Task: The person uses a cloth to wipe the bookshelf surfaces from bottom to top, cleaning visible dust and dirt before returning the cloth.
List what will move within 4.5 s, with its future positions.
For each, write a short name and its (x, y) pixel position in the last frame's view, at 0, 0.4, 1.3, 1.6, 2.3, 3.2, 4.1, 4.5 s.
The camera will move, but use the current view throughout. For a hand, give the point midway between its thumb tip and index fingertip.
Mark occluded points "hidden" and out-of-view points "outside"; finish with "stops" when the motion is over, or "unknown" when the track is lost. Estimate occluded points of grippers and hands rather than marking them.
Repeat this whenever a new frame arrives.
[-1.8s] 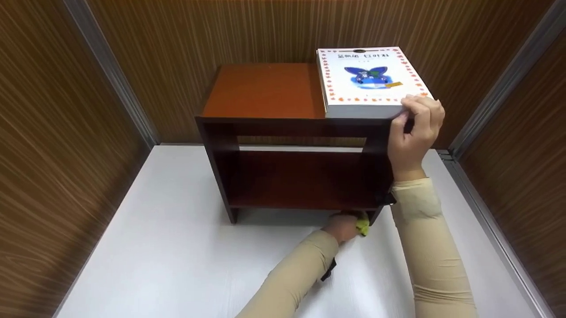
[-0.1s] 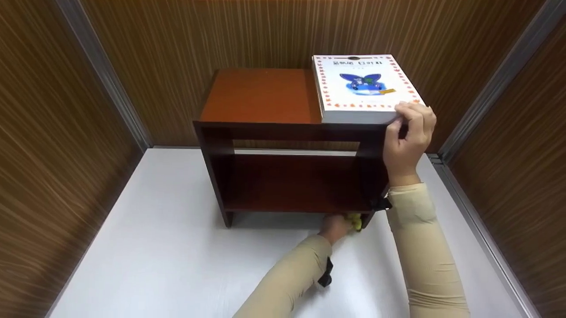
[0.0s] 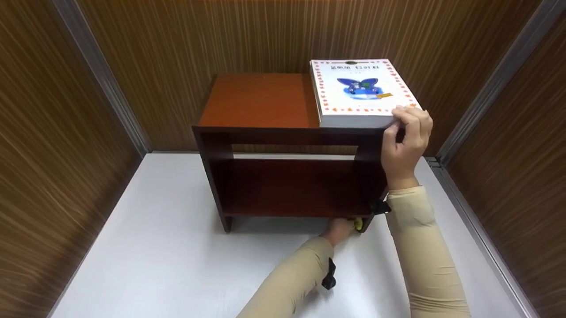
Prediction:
left hand: (360, 219) (366, 230) (362, 227) (357, 226) unknown

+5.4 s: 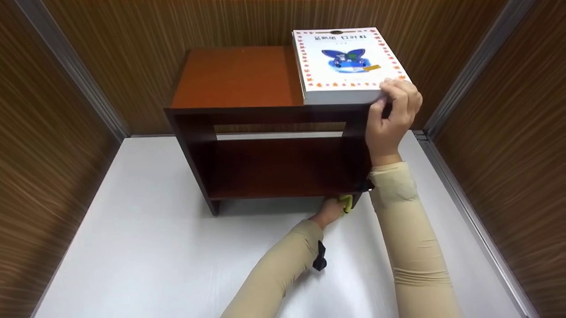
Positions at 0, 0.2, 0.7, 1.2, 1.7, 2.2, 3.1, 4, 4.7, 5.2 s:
yellow-green cloth: (349, 206) (349, 206) (349, 207) (349, 207) (346, 202) (347, 210) (348, 204) (327, 218) (235, 171) (234, 160)

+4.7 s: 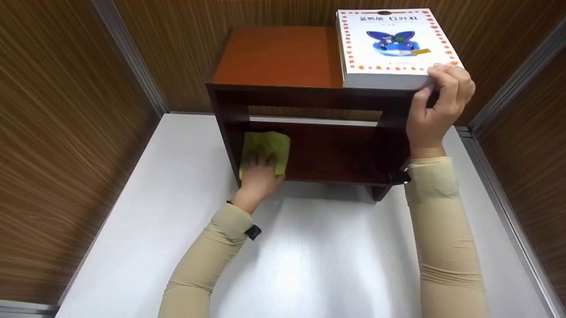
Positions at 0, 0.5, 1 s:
yellow-green cloth: (265, 154) (265, 142) (267, 129)
left hand: (284, 164) (292, 149) (292, 135)

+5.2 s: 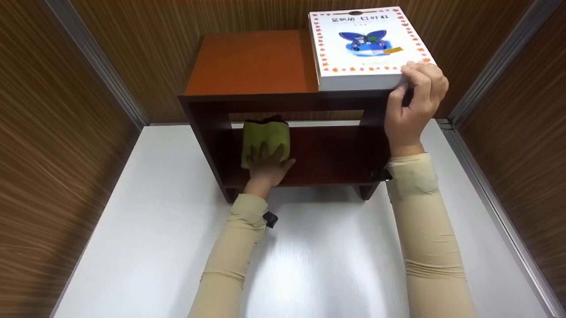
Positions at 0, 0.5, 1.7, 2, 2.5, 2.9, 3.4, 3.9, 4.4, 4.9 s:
yellow-green cloth: (266, 144) (270, 161) (277, 136) (277, 137) (289, 154) (299, 159) (300, 150) (302, 141) (304, 142) (322, 165)
left hand: (293, 149) (299, 168) (305, 139) (306, 142) (319, 161) (330, 166) unknown

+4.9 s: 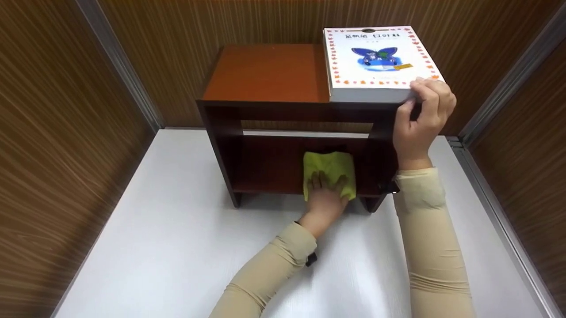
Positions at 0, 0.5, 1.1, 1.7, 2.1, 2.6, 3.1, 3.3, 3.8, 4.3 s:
yellow-green cloth: (329, 175) (336, 168) (334, 154) (333, 152) (336, 157) (344, 172) (340, 158) (336, 152) (324, 146) (330, 156)
left hand: (352, 182) (360, 174) (356, 160) (355, 158) (358, 164) (366, 178) (362, 165) (357, 158) (346, 152) (353, 163)

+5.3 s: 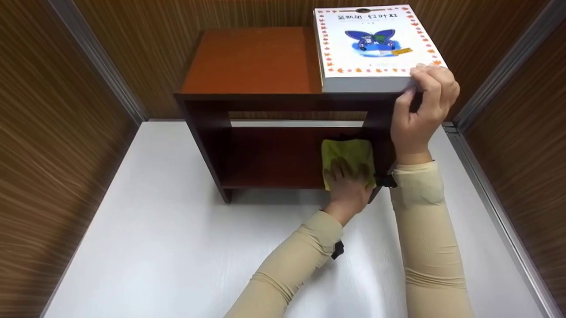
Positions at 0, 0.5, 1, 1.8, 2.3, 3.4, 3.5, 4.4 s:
yellow-green cloth: (348, 163) (348, 151) (345, 142) (349, 161) (351, 165) (307, 166) (298, 166) (247, 165)
left hand: (374, 171) (372, 157) (369, 148) (375, 169) (377, 176) (327, 178) (318, 178) (267, 173)

